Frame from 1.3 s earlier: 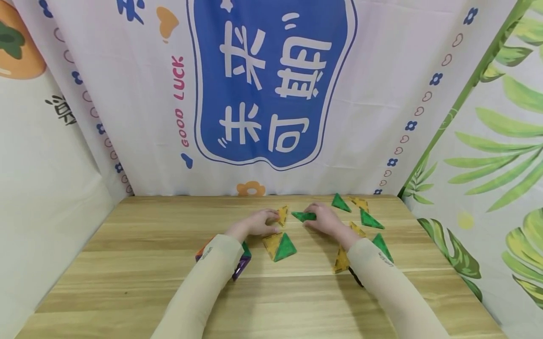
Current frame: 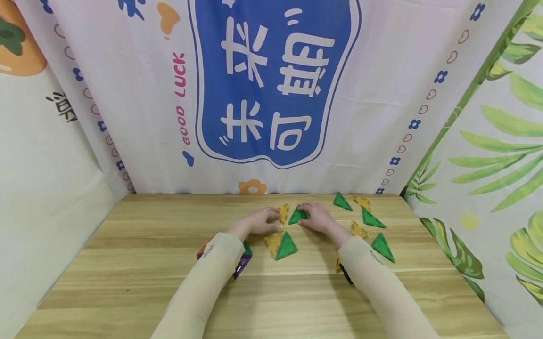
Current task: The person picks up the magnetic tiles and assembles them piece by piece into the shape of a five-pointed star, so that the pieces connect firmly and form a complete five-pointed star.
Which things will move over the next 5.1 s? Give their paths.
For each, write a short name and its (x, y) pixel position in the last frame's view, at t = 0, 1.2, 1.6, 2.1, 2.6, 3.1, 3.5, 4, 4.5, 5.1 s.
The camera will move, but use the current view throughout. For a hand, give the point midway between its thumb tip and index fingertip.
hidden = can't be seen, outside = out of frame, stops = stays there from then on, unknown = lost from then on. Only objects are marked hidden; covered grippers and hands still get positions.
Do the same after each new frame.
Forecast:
yellow triangular magnetic tile: (359, 230) (359, 230) (359, 230) (358, 234) (342, 229) (326, 233) (321, 236) stops
right hand: (290, 215) (306, 212) (328, 219) (349, 234) (333, 230) (319, 234) (315, 238) (321, 233) (334, 249) (333, 252)

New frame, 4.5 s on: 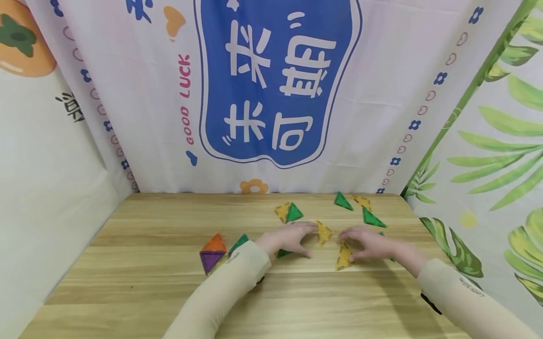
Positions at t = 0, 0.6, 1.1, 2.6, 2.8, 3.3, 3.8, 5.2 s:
yellow triangular magnetic tile: (344, 258) (342, 257) (336, 256) (322, 247) stops
green triangular magnetic tile: (342, 202) (342, 202) (342, 202) (342, 202) (342, 202) (342, 202) (342, 201) (325, 210)
right hand: (335, 248) (334, 250) (331, 251) (323, 247) (325, 244) (336, 227) (338, 212) (320, 222)

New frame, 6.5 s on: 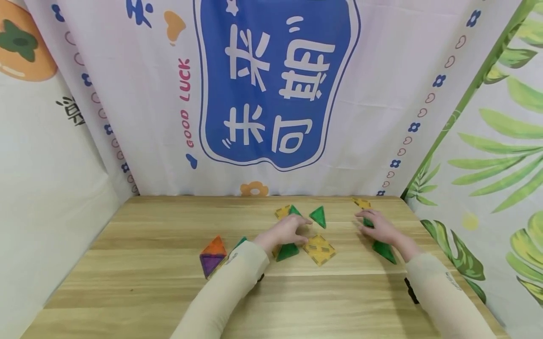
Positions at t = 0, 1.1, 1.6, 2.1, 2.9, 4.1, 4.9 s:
green triangular magnetic tile: (367, 221) (363, 222) (362, 223) (360, 224) (345, 225) (341, 225) (332, 221)
right hand: (349, 221) (356, 226) (356, 220) (353, 220) (337, 225) (335, 225) (326, 218)

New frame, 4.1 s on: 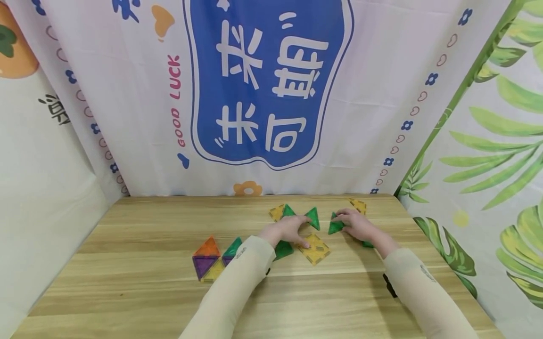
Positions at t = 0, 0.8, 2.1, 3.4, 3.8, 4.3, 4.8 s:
green triangular magnetic tile: (335, 224) (327, 220) stops
green triangular magnetic tile: (367, 244) hidden (369, 239) (355, 265) (355, 265) (355, 269) (345, 284)
yellow triangular magnetic tile: (359, 205) (359, 205) (359, 205) (359, 205) (355, 205) (358, 209) (360, 217)
left hand: (304, 231) (304, 232) (303, 233) (316, 247) (334, 267) (338, 274) (329, 285)
right hand: (329, 223) (320, 217) (353, 227) (345, 222) (347, 212) (350, 215) (356, 221)

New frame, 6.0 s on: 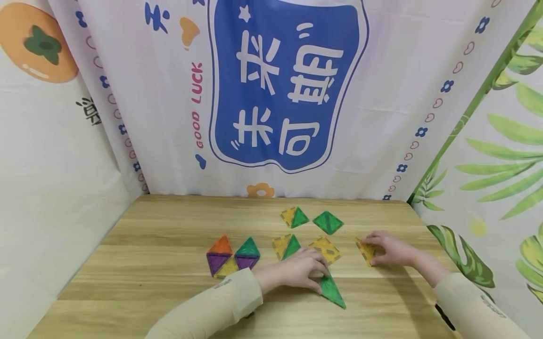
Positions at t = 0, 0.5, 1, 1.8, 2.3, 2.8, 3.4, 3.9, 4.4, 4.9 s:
yellow triangular magnetic tile: (367, 251) (362, 265) (354, 277) (346, 286) stops
left hand: (318, 283) (319, 285) (319, 284) (321, 283) (312, 273) (269, 256) (221, 246) (213, 251) (216, 248) (216, 248)
right hand: (358, 251) (351, 264) (344, 276) (336, 286) (325, 269) (292, 245) (252, 250) (244, 250) stops

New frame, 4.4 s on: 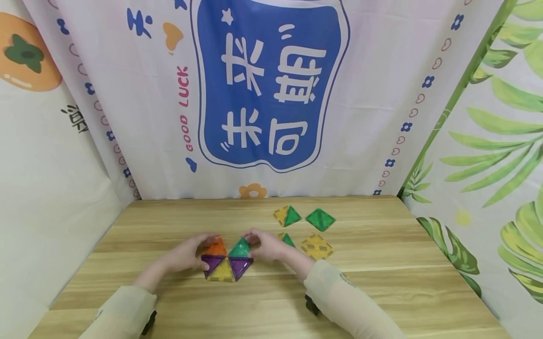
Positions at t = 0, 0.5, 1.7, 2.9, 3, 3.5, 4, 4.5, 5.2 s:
multicolored five-triangle magnetic tile assembly: (227, 259) (228, 260) (228, 263) (230, 261) (230, 261) (232, 264) (233, 266) stops
left hand: (209, 250) (209, 250) (209, 249) (208, 244) (209, 244) (216, 245) (217, 248) (218, 249) (221, 250)

